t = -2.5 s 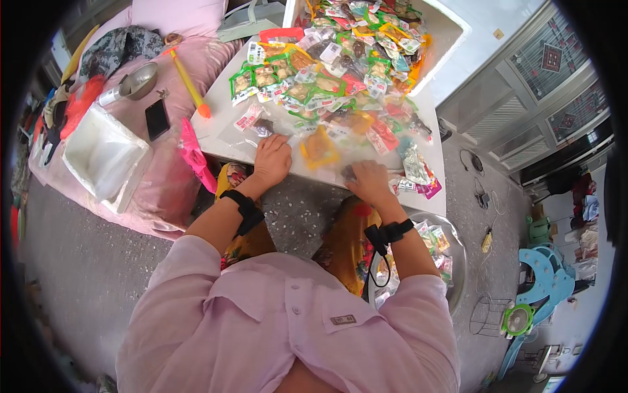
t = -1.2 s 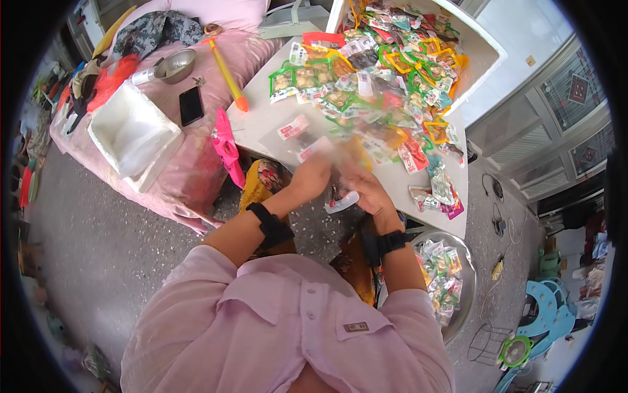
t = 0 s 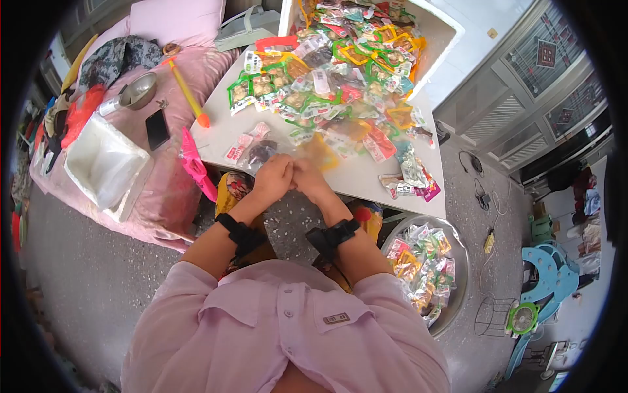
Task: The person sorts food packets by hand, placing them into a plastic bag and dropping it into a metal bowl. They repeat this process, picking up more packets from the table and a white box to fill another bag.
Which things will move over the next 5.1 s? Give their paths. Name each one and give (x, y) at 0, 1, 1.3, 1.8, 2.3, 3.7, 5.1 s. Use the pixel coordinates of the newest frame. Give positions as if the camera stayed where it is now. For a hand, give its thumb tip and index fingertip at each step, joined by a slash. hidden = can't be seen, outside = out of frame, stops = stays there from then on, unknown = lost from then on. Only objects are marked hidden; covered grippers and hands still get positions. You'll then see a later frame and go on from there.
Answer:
clear plastic bag with dark snack packets: (255, 151) (268, 141) (267, 140) (262, 144) (252, 149) (256, 151) (264, 154)
dark snack packet with red and white label: (424, 135) (424, 131) (418, 134) (422, 128) (350, 154) (308, 199) (285, 170)
left hand: (290, 168)/(290, 165) (291, 171)/(293, 166) (291, 171)/(294, 165) (290, 171)/(292, 167) (288, 167)/(287, 165) (285, 176)/(284, 169) (297, 187)/(296, 180)
right hand: (288, 170)/(286, 173) (419, 144)/(429, 131) (416, 144)/(421, 136) (430, 138)/(433, 136) (367, 169)/(365, 154) (330, 194)/(333, 190) (301, 180)/(298, 176)

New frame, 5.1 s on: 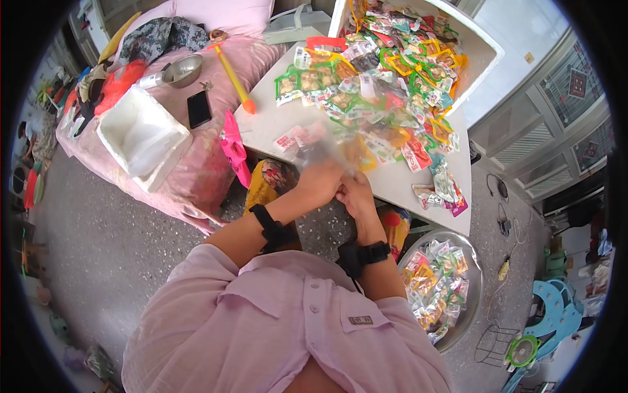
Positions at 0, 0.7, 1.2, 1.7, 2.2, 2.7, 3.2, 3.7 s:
clear plastic bag with dark snack packets: (309, 145) (315, 150) (313, 152) (343, 168) (347, 238) (368, 247) (455, 280) (421, 292)
left hand: (337, 182)/(338, 175) (337, 185)/(336, 181) (314, 194)/(323, 179) (313, 163)/(323, 154) (347, 215)/(349, 215) (363, 227)/(370, 226) (307, 205)/(308, 204) (305, 207)/(306, 206)
right hand: (341, 176)/(339, 172) (338, 171)/(338, 166) (352, 183)/(350, 183) (368, 191)/(389, 169) (363, 244)/(366, 233) (387, 252)/(388, 250) (460, 289)/(459, 290) (420, 309)/(421, 309)

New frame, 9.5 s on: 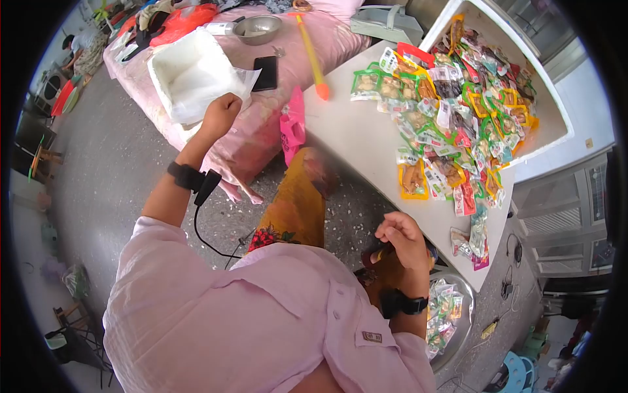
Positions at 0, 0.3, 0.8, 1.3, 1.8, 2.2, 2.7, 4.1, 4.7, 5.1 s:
clear glossy plastic bag: (228, 87) (322, 136) (339, 154) (348, 153) (358, 129) (362, 132) (367, 137) (375, 139) (371, 144) (376, 143)
yellow-edged snack packet: (412, 177) (412, 177) (412, 177) (412, 177) (412, 177) (412, 170) (395, 178) (393, 202) (405, 196) (384, 164)
left hand: (238, 102)/(237, 105) (330, 165)/(327, 166) (357, 179)/(358, 186) (364, 193)/(363, 191) (364, 172)/(364, 167) (370, 169)/(371, 163) (382, 174)/(384, 164) (377, 173)/(377, 170) (379, 178)/(378, 176) (386, 183)/(383, 179)
right hand: (387, 229)/(385, 217) (360, 184)/(357, 179) (366, 181)/(361, 181) (375, 179)/(372, 180) (379, 167)/(377, 167) (403, 177)/(409, 173) (379, 193)/(390, 188) (415, 205)/(414, 197) (425, 206)/(427, 198) (398, 185)/(394, 185)

